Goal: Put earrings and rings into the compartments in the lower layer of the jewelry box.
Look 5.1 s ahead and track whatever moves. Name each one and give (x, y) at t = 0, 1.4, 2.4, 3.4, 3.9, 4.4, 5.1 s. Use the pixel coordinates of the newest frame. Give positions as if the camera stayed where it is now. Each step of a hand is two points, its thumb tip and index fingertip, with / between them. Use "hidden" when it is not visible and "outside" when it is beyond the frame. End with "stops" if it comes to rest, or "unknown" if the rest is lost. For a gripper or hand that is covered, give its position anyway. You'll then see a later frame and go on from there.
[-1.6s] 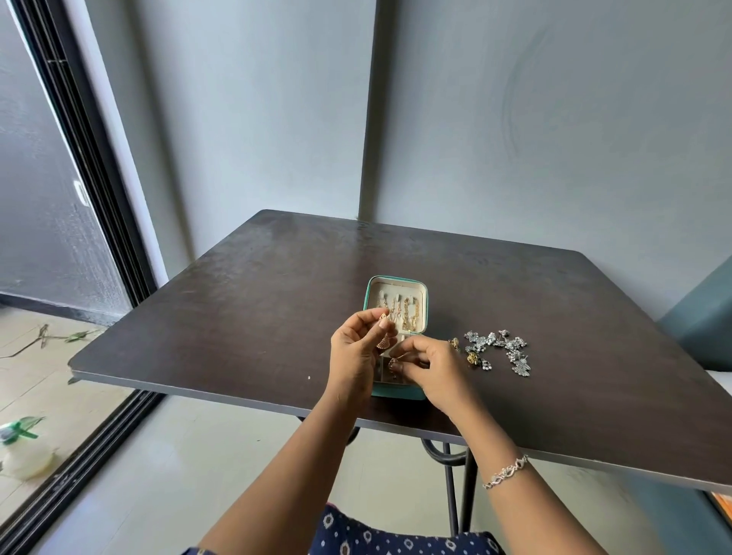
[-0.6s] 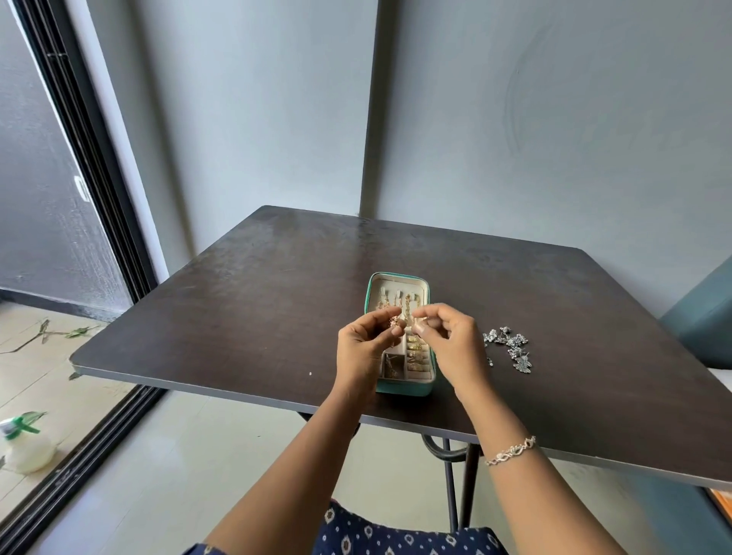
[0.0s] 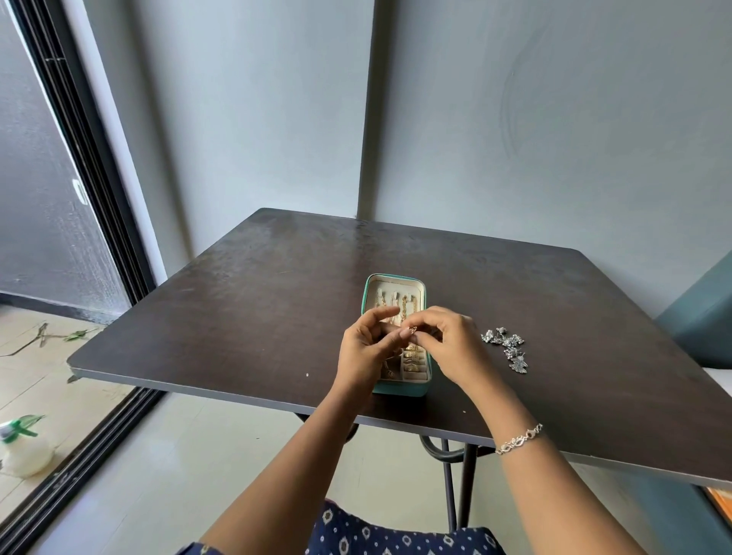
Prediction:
pink and gold earring: (397, 332) hidden hidden (392, 373) stops
pink and gold earring: (411, 333) hidden hidden (396, 365) stops
left hand: (403, 329)/(401, 310) (374, 357)/(383, 351) (378, 353)/(385, 355) (345, 354)/(356, 325) (356, 356)/(365, 334) stops
right hand: (411, 336)/(400, 326) (411, 347)/(411, 356) (393, 344)/(404, 360) (433, 364)/(420, 340) (430, 362)/(422, 343) (488, 354)/(480, 350) (477, 357)/(467, 351)

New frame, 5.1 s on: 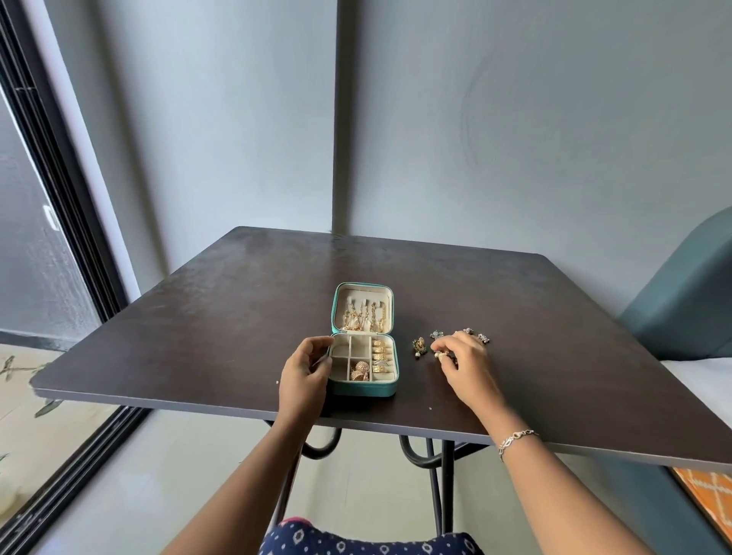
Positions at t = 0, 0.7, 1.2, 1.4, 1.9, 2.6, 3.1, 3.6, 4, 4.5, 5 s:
gold jhumka earring: (440, 355) (411, 340) (357, 349) (357, 351) (343, 360) (342, 354) (341, 358) stops
gold jhumka earring: (419, 346) (419, 346) (419, 346) (419, 346) (419, 346) (419, 346) (417, 343) (405, 319) (374, 331) (364, 341) (364, 348)
left hand: (327, 358)/(335, 341) (339, 357)/(350, 354) (344, 353)/(344, 342) (356, 362)/(353, 346) (353, 359)/(348, 364) (342, 355)/(341, 359) (339, 356)/(349, 342) stops
right hand: (445, 357)/(435, 352) (421, 339)/(408, 330) (365, 348)/(359, 344) (364, 345)/(361, 340) (347, 352)/(346, 352) (428, 336)/(414, 331) (424, 337)/(416, 335) (407, 315)/(399, 306) (375, 325)/(368, 319) (366, 333)/(359, 329) (364, 339)/(356, 339)

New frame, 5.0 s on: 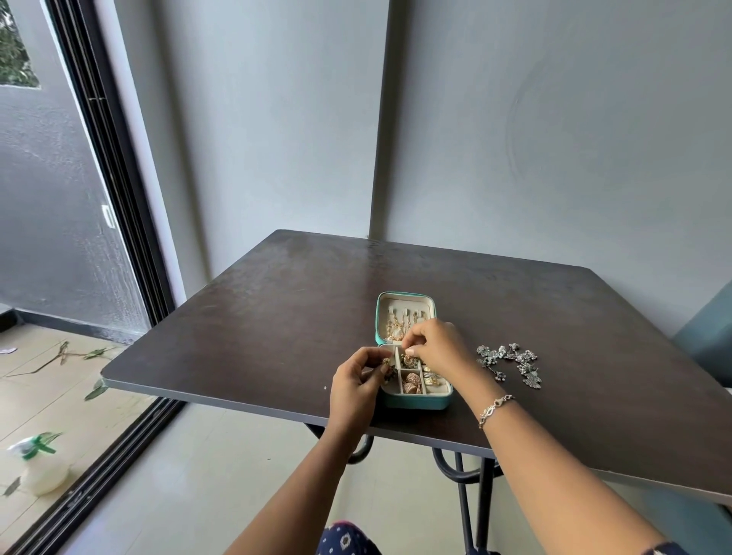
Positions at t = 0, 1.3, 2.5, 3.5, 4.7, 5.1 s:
gold jhumka earring: (388, 368) (393, 355) (407, 360) (410, 358) (410, 358) hidden
ornate silver earring: (532, 378) (532, 378) (532, 378) (532, 378) (486, 347) (467, 353)
left hand: (384, 364)/(395, 356) (383, 364)/(384, 347) (382, 368)/(387, 348) (381, 367)/(383, 348) (390, 349)/(395, 341) (465, 353)/(462, 337)
right hand: (409, 350)/(401, 349) (403, 348)/(396, 346) (413, 351)/(404, 347) (537, 374)/(534, 366) (479, 353)/(487, 337) (452, 354)/(465, 341)

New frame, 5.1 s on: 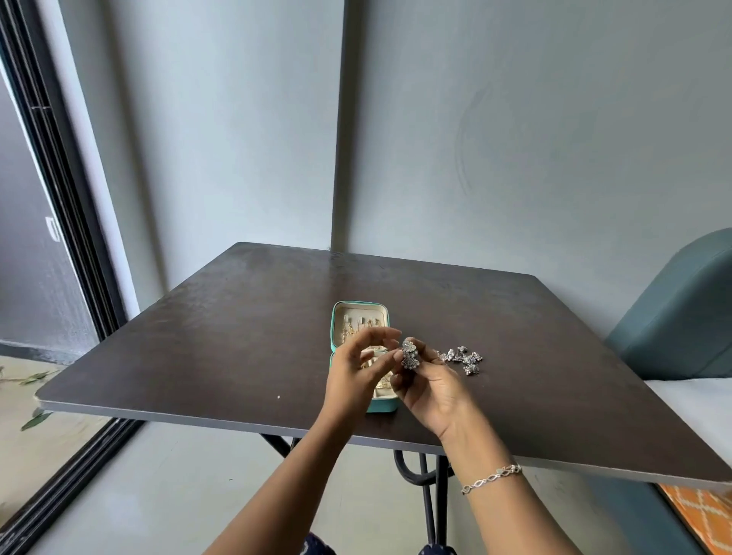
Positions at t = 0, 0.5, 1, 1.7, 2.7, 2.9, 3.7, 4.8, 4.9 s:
ornate silver earring: (409, 355) (404, 354) (403, 357) (390, 358) (387, 357) (388, 346) (380, 351) (399, 348) (397, 350)
ornate silver earring: (433, 358) (433, 358) (433, 358) (433, 358) (433, 358) (433, 358) (433, 362) (417, 348) (416, 349)
left hand: (407, 355)/(405, 340) (422, 364)/(416, 346) (407, 365)/(407, 350) (390, 364)/(397, 347) (387, 364)/(394, 349) (389, 351)/(395, 337) (379, 352)/(387, 342) (397, 347)/(402, 337) (399, 350)/(406, 338)
right hand: (396, 356)/(407, 343) (407, 364)/(398, 344) (406, 366)/(404, 353) (447, 350)/(444, 347) (483, 362)/(476, 356) (483, 355)/(474, 351) (439, 351)/(431, 347) (411, 355)/(414, 341) (410, 356)/(410, 341)

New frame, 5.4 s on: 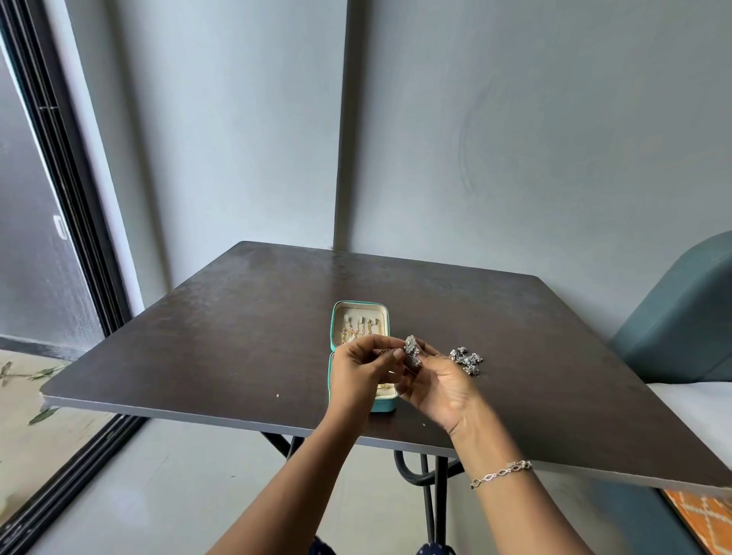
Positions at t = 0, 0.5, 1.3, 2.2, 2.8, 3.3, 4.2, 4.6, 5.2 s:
ornate silver earring: hidden hidden hidden (337, 357) (320, 360) (319, 361) (338, 357) (343, 363) (343, 365)
ornate silver earring: (412, 351) (406, 353) (398, 357) (374, 356) (339, 362) stops
left hand: (401, 353)/(407, 347) (400, 355)/(400, 355) (396, 359)/(393, 362) (332, 351)/(340, 343) (320, 353)/(325, 344) (316, 354)/(321, 346) (335, 349)/(340, 342) (340, 362)/(349, 358) (342, 350)/(348, 343)
right hand: (407, 354)/(403, 342) (399, 348)/(392, 348) (395, 350)/(393, 345) (380, 352)/(371, 344) (339, 356)/(334, 351) (341, 360)/(341, 354) (424, 348)/(417, 351) (419, 348)/(415, 354) (432, 346)/(421, 348)

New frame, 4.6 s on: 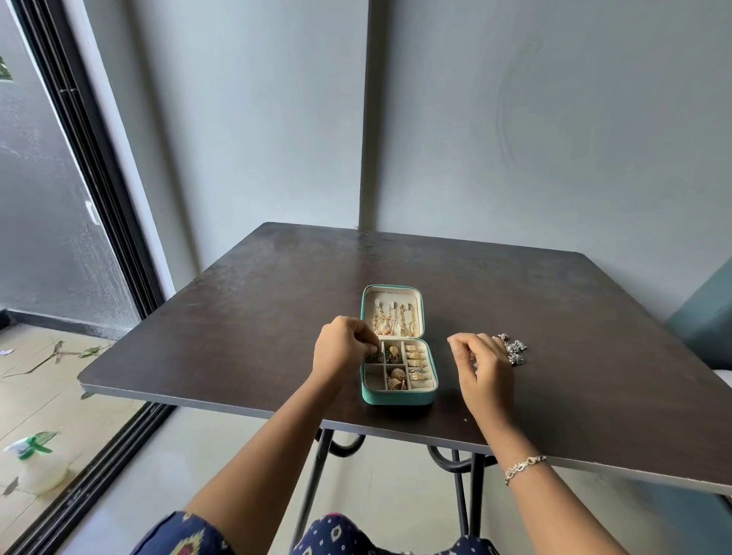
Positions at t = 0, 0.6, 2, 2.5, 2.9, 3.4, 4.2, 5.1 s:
slim silver dangle earring: hidden hidden (485, 360) (496, 351) (505, 332) (511, 324) (491, 325) (469, 327)
left hand: (372, 351)/(382, 348) (374, 338)/(380, 331) (475, 338)/(470, 337) (494, 324)/(492, 335) (493, 312)/(493, 320) (501, 286)/(501, 297) (494, 299)/(500, 294) (473, 305)/(481, 303)
right hand: (458, 338)/(452, 343) (473, 335)/(459, 336) (519, 353)/(513, 350) (512, 346)/(507, 340) (511, 312)/(503, 307) (504, 302)/(507, 304) (531, 316)/(528, 319) (497, 327)/(498, 331)

